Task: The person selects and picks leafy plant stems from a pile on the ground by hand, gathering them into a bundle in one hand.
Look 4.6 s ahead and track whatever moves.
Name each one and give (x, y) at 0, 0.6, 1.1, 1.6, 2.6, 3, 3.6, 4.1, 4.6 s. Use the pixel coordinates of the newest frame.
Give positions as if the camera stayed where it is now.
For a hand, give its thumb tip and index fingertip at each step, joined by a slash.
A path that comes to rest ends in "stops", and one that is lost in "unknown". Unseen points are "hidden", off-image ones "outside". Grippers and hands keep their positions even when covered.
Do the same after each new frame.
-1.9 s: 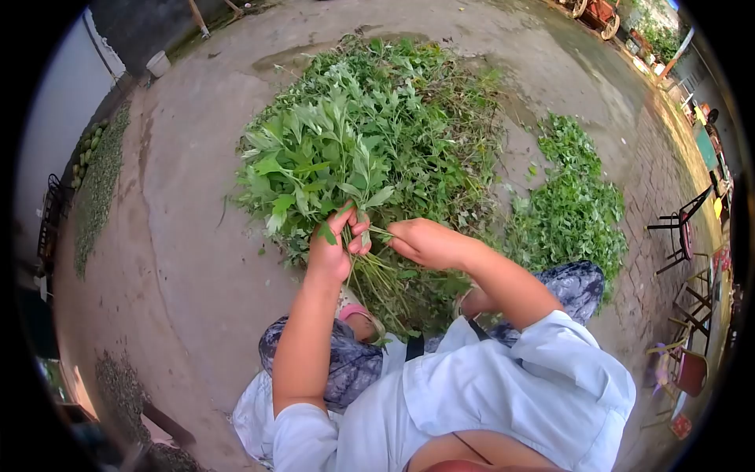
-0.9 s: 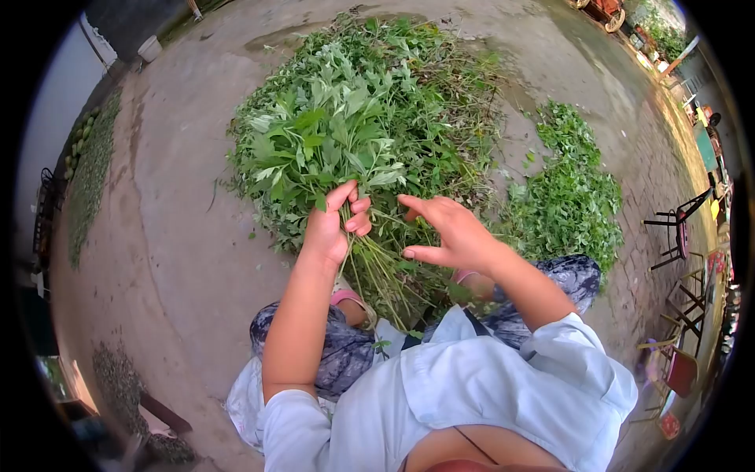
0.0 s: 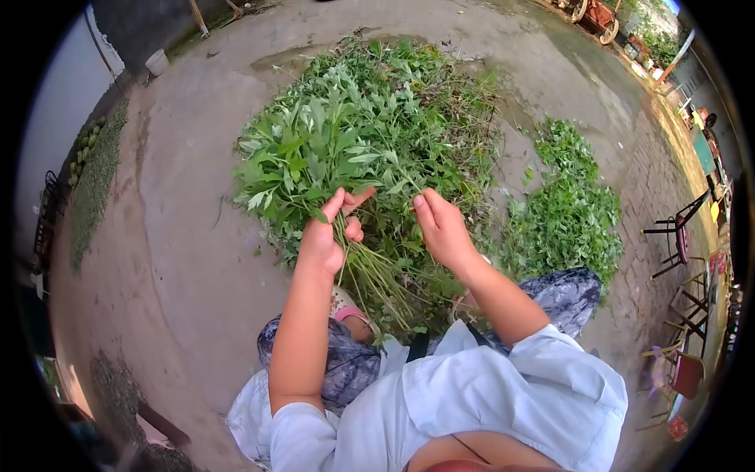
bundle of leafy green stems: (309, 175) (312, 180) (284, 187) (278, 191) (247, 191) (204, 211) (328, 171) (242, 195) (268, 188)
single leafy stem: hidden hidden hidden hidden (361, 160) (391, 141) hidden hidden hidden
left hand: (340, 189)/(346, 202) (346, 196)/(354, 205) (298, 191)/(306, 198) (290, 191)/(297, 202) (276, 203)/(287, 205) (232, 217)/(245, 218) (353, 213)/(354, 213) (273, 199)/(282, 203) (308, 199)/(310, 205)
right hand: (417, 199)/(419, 204) (381, 233)/(377, 192) (445, 241)/(440, 263) (446, 246)/(449, 274) (359, 194)/(367, 184) (405, 145)/(385, 142) (365, 218)/(367, 230) (516, 238)/(520, 232) (378, 168)/(389, 161)

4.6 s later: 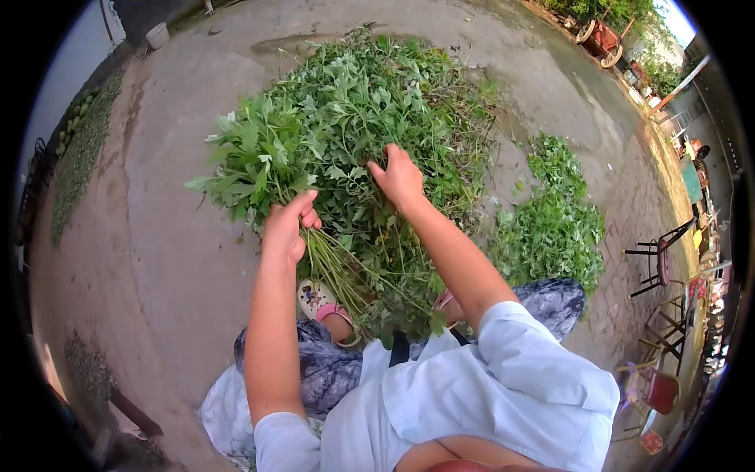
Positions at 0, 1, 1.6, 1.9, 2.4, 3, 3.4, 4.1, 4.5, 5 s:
bundle of leafy green stems: (265, 171) (284, 162) (279, 163) (303, 159) (371, 152) (305, 168) (259, 175) (271, 170) (301, 158) (265, 150)
single leafy stem: hidden hidden (396, 175) (434, 163) (414, 183) (388, 209) (358, 213) hidden hidden hidden
single leafy stem: hidden hidden hidden hidden hidden hidden hidden (403, 176) (469, 137) (378, 193)
left hand: (307, 188)/(308, 195) (322, 178)/(335, 186) (318, 181)/(331, 188) (343, 184)/(355, 190) (392, 199)/(394, 204) (338, 196)/(348, 196) (294, 189)/(304, 190) (314, 191)/(318, 200) (338, 184)/(354, 194) (299, 157)/(314, 166)
right hand: (379, 163)/(390, 157) (454, 142)/(462, 141) (402, 200)/(412, 191) (433, 176)/(418, 195) (396, 211)/(394, 221) (436, 221)/(432, 228) (446, 250)/(452, 265) (402, 186)/(415, 187) (443, 141)/(429, 151) (451, 175)/(393, 202)

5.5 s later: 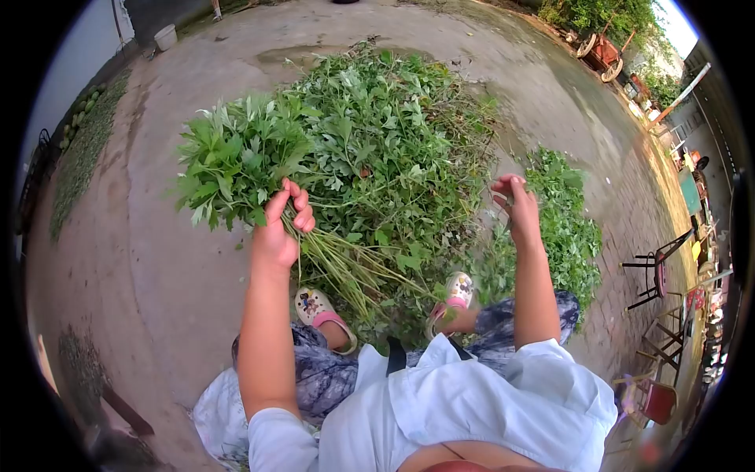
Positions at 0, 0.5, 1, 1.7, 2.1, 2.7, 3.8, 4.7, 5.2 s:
bundle of leafy green stems: (250, 171) (275, 171) (284, 171) (266, 169) (278, 164) (288, 143) (310, 152) (271, 184) (269, 181)
left hand: (285, 184)/(291, 193) (311, 192)/(324, 213) (308, 184)/(313, 208) (281, 180)/(278, 205) (295, 178)/(294, 200) (330, 169)/(340, 180) (339, 177)/(354, 184) (304, 176)/(313, 179) (282, 186)/(292, 210)
right hand: (514, 180)/(502, 179) (362, 206)/(358, 189) (387, 210)/(389, 206) (521, 196)/(526, 195) (542, 172)/(542, 178) (388, 203)/(377, 189) (359, 188)/(361, 175) (375, 148)/(374, 144) (338, 276)/(330, 237)

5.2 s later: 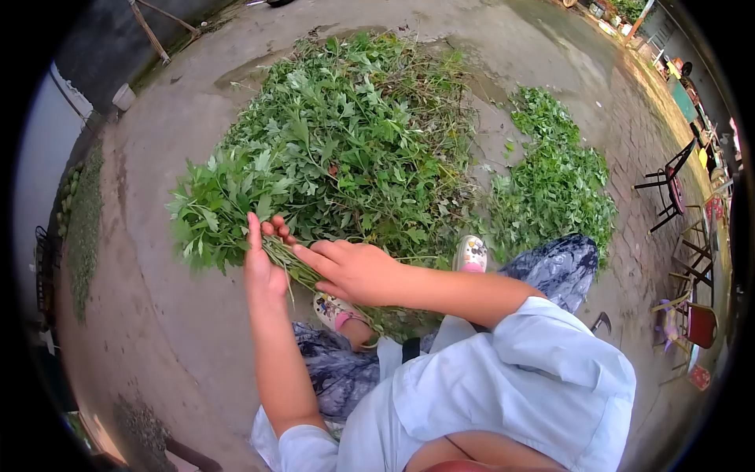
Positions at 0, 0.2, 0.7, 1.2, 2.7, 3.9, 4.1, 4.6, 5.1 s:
bundle of leafy green stems: (234, 215) (234, 220) (239, 209) (260, 184) (246, 200) (260, 209) (231, 217) (271, 196) (250, 214)
single leafy stem: hidden hidden (381, 159) (342, 172) hidden hidden hidden hidden hidden
left hand: (248, 216)/(264, 235) (246, 223)/(260, 245) (271, 229)/(279, 228) (303, 211)/(315, 203) (274, 215)/(283, 211) (286, 219)/(292, 230) (256, 219)/(262, 220) (292, 211)/(302, 214) (275, 228)/(288, 229)
right hand: (323, 286)/(303, 252) (384, 231)/(390, 238) (405, 184)/(404, 175) (384, 180)/(371, 164) (394, 203)/(386, 200) (356, 234)/(353, 227) (436, 205)/(435, 200) (360, 241)/(352, 222) (300, 249)/(295, 232)

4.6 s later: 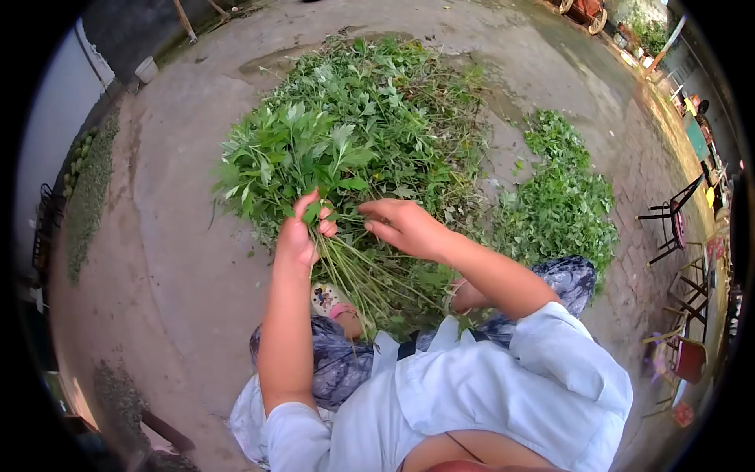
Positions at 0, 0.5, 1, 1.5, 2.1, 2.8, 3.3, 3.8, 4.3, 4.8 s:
bundle of leafy green stems: (293, 175) (270, 189) (260, 190) (266, 186) (291, 171) (280, 188) (285, 179) (259, 183) (235, 201) (255, 186)
left hand: (310, 191)/(319, 196) (291, 205)/(304, 208) (294, 204)/(300, 197) (294, 206)/(301, 208) (321, 198)/(337, 205) (298, 206)/(310, 206) (299, 193)/(311, 195) (290, 202)/(300, 193) (265, 207)/(271, 212) (288, 199)/(293, 208)
right hand: (370, 226)/(365, 209) (314, 226)/(311, 210) (411, 165)/(411, 160) (423, 132)/(416, 126) (361, 215)/(364, 216) (484, 194)/(488, 190) (374, 208)/(364, 182) (309, 209)/(301, 189) (540, 140)/(524, 120) (380, 136)/(383, 127)

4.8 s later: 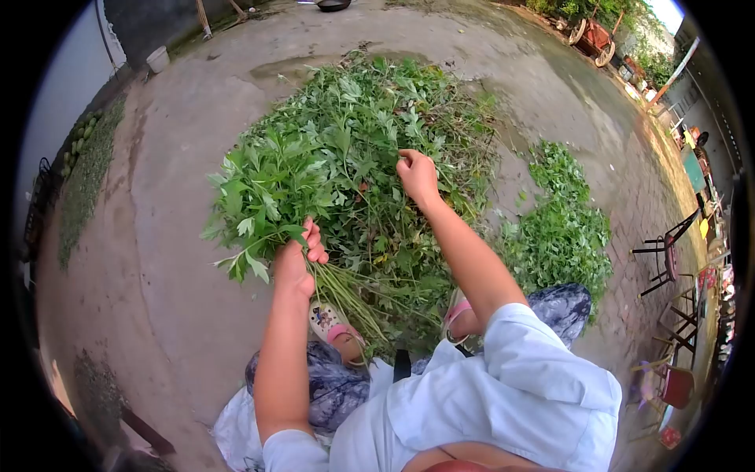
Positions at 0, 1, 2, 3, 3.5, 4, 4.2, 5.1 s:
bundle of leafy green stems: (274, 203) (274, 213) (280, 204) (256, 220) (299, 207) (290, 209) (294, 201) (278, 215)
single leafy stem: hidden hidden hidden (365, 154) (341, 233) hidden hidden hidden
left hand: (307, 220)/(312, 230) (309, 228)/(318, 239) (302, 218)/(307, 232) (281, 225)/(292, 239) (322, 227)/(329, 247) (303, 223)/(308, 242) (308, 220)/(314, 236) (308, 232)/(315, 239)
right hand: (401, 162)/(404, 153) (456, 243)/(455, 236) (370, 270)/(364, 263) (415, 181)/(402, 174) (393, 263)/(398, 253) (483, 241)/(481, 221) (391, 273)/(381, 257) (448, 193)/(449, 193)

